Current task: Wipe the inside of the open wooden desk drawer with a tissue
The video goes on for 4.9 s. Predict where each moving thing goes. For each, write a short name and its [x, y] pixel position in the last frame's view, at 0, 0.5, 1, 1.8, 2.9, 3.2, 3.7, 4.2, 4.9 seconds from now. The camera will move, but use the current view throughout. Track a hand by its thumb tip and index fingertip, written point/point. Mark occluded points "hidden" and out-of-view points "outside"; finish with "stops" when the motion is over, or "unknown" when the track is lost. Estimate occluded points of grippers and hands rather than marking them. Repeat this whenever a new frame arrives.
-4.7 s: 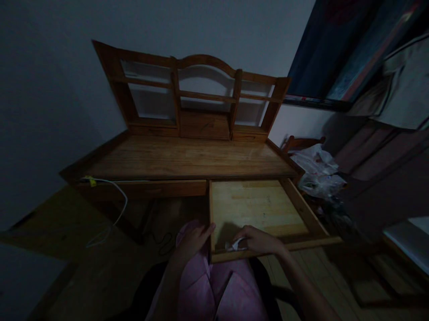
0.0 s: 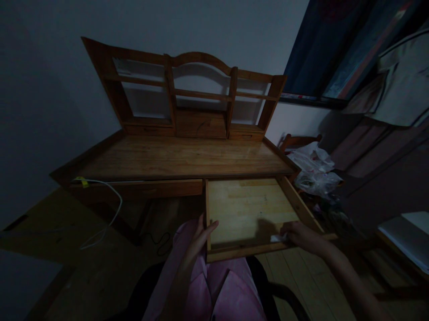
white tissue: [278, 238] [308, 233] [302, 228] [264, 234] [267, 230] [268, 235] [269, 226] [268, 233] [269, 234]
right hand: [291, 237]/[280, 239] [321, 237]/[311, 231] [306, 227]/[302, 225] [262, 241]/[263, 242] [271, 228]/[268, 229] [271, 238]/[267, 238] [275, 226]/[272, 227] [270, 233]/[267, 236] [270, 237]/[268, 237]

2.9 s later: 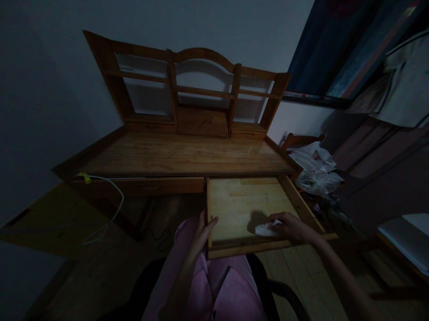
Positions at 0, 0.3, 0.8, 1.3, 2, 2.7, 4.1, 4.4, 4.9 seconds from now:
white tissue: [267, 229] [268, 234] [269, 225] [268, 232] [269, 233] [280, 214] [272, 218] [274, 237] hidden
right hand: [271, 227]/[268, 228] [271, 237]/[267, 237] [275, 225]/[272, 226] [270, 232]/[267, 235] [270, 236]/[268, 236] [279, 213]/[277, 212] [277, 217]/[270, 217] [276, 235]/[272, 242] unknown

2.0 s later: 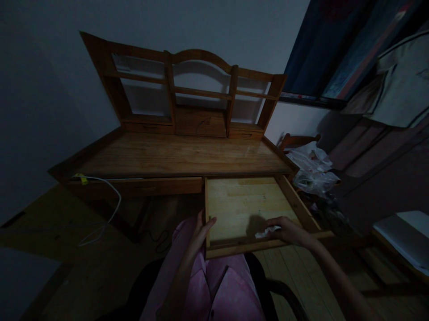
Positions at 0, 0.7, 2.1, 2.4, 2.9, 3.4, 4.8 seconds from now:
white tissue: [267, 232] [277, 213] [269, 217] [271, 236] hidden hidden [309, 215]
right hand: [267, 235]/[265, 235] [276, 212]/[274, 211] [274, 216]/[267, 216] [273, 233]/[269, 240] unknown

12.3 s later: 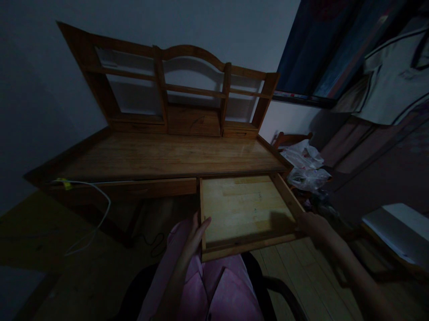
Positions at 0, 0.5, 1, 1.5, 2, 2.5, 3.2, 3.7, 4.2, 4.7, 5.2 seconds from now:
white tissue: [297, 228] [291, 228] [288, 229] [288, 230] [283, 231] [265, 236] [233, 243] [217, 246] [263, 201] [271, 227] hidden
right hand: [298, 227]/[301, 223] [292, 225]/[295, 227] [290, 223]/[293, 228] [290, 223]/[293, 227] [285, 225]/[290, 231] [271, 232]/[271, 236] [240, 239]/[238, 244] [224, 243]/[217, 250] [268, 204]/[260, 201] [278, 225]/[276, 231] unknown

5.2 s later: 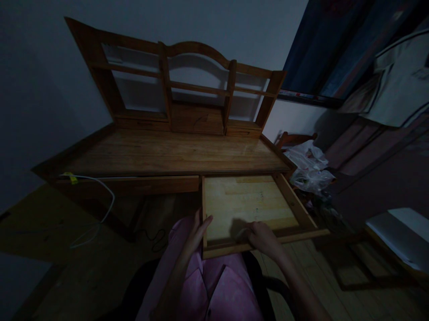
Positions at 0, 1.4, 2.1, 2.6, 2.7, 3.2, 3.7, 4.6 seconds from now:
white tissue: hidden [238, 236] [238, 234] [239, 228] [241, 224] [240, 224] [239, 232] [245, 230]

